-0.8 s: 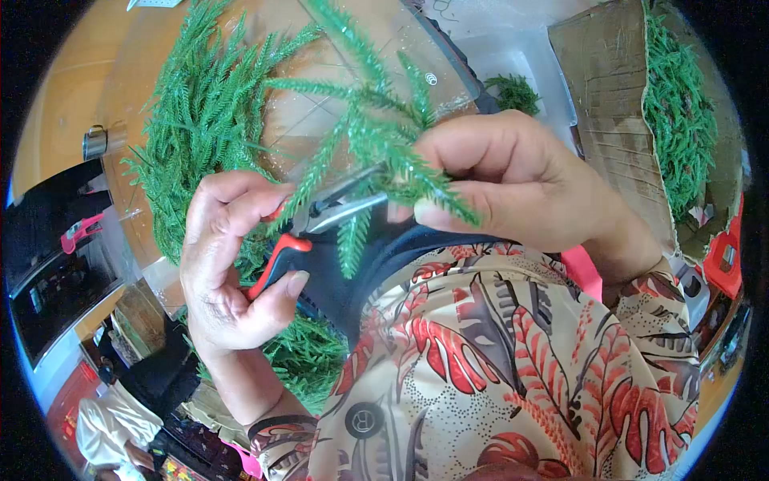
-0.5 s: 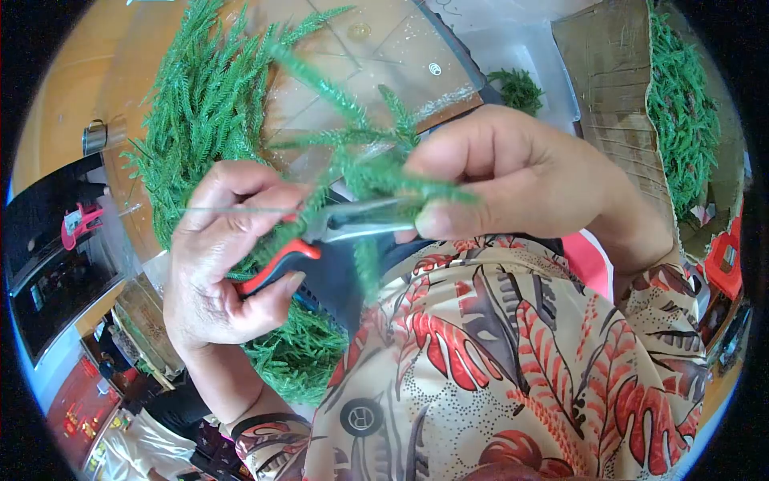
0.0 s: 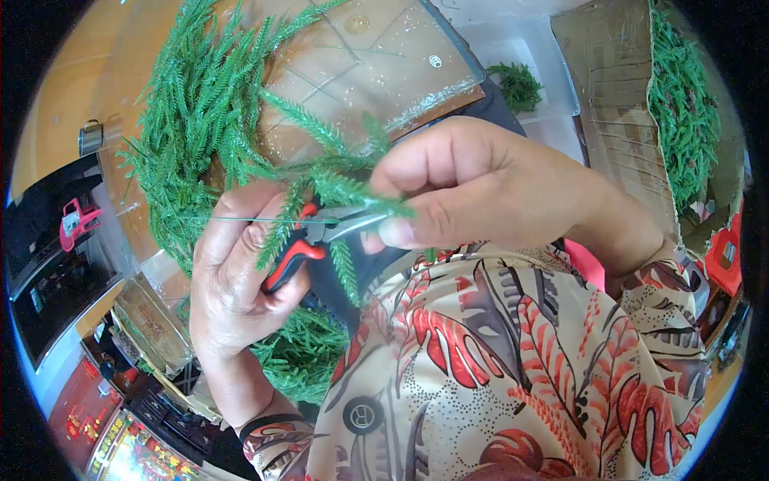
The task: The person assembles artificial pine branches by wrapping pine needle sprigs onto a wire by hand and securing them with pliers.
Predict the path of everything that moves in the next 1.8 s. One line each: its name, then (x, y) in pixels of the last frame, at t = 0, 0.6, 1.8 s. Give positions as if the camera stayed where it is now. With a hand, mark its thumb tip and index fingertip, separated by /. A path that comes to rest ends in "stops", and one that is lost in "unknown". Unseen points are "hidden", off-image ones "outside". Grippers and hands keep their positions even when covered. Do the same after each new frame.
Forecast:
red and black needle-nose pliers: (315, 231) (314, 253) (281, 217)
green artificial pine sprig: (330, 174) (319, 189) (322, 162)
thin green wire offcut: (246, 219) (240, 237) hidden
left hand: (286, 250)/(294, 193) (292, 276)/(298, 213) (313, 249)/(289, 209)
right hand: (393, 242)/(409, 248) (384, 266)/(388, 265) (388, 230)/(373, 231)

